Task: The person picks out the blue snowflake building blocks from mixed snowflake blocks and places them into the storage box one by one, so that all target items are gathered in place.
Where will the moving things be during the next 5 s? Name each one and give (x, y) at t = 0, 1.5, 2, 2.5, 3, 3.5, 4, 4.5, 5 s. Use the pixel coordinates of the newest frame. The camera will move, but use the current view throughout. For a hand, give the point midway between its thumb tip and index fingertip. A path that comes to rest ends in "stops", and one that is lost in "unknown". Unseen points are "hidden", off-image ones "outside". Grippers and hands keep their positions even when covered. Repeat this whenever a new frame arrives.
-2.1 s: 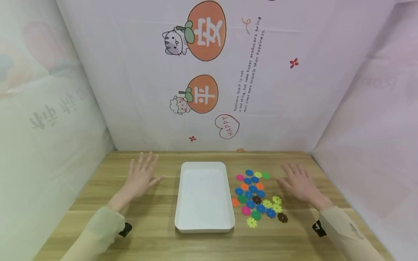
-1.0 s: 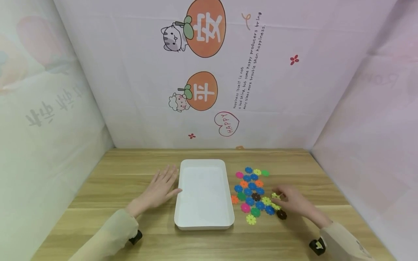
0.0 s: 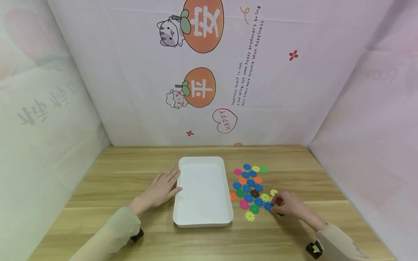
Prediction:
blue snowflake block: (268, 207) (268, 209) (263, 205) (247, 195) (222, 194) (201, 204) (192, 210) stops
right hand: (275, 209) (274, 206) (269, 201) (253, 192) (229, 191) (208, 200) (199, 207) (199, 209) (205, 202)

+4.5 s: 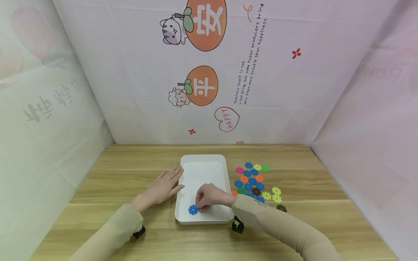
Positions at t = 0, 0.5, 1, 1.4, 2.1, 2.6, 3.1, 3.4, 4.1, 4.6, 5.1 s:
blue snowflake block: (260, 199) (260, 199) (260, 199) (260, 199) (260, 199) (259, 200) (259, 200) (259, 200) (257, 197) (239, 186) (214, 187)
right hand: (201, 207) (207, 200) (233, 191) (251, 194) (269, 204) (267, 202) (266, 202) (267, 201) (264, 196) (246, 185) (221, 185)

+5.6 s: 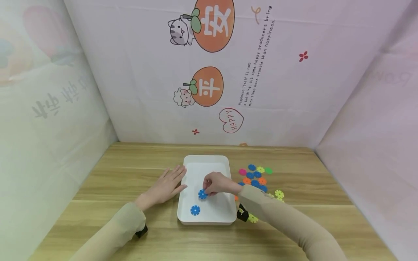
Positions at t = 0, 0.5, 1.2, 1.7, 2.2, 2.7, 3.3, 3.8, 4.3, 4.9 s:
blue snowflake block: (202, 194) (197, 199) stops
blue snowflake block: (263, 188) (263, 188) (263, 188) (263, 188) (263, 188) (263, 188) (262, 187) (263, 187) (264, 188) (245, 178)
right hand: (209, 191) (203, 196) (202, 197) (216, 188) (249, 188) (269, 186) (270, 190) (270, 190) (272, 187) (253, 177)

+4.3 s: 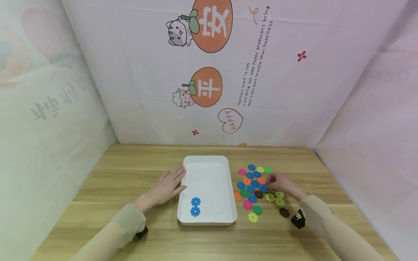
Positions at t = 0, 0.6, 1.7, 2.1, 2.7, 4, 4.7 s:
blue snowflake block: (263, 188) (245, 178) (198, 189) (195, 192) stops
right hand: (271, 187) (252, 177) (205, 187) (202, 189) (206, 188) (263, 187) (262, 186)

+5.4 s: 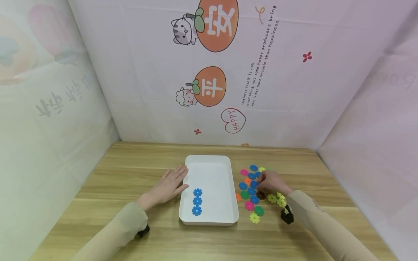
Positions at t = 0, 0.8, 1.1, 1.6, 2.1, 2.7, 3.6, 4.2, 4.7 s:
blue snowflake block: (254, 184) (254, 184) (252, 181) (232, 173) (210, 179) (199, 183) stops
right hand: (262, 187) (262, 184) (258, 180) (240, 172) (217, 177) (206, 181) (209, 179) (242, 181) (260, 196)

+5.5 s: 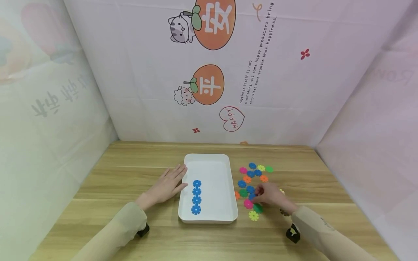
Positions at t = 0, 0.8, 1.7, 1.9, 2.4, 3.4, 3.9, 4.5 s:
blue snowflake block: (252, 196) (251, 195) (217, 173) (209, 174) (199, 174) stops
right hand: (258, 199) (258, 193) (224, 171) (216, 172) (206, 171) (204, 172) (215, 168) (243, 177)

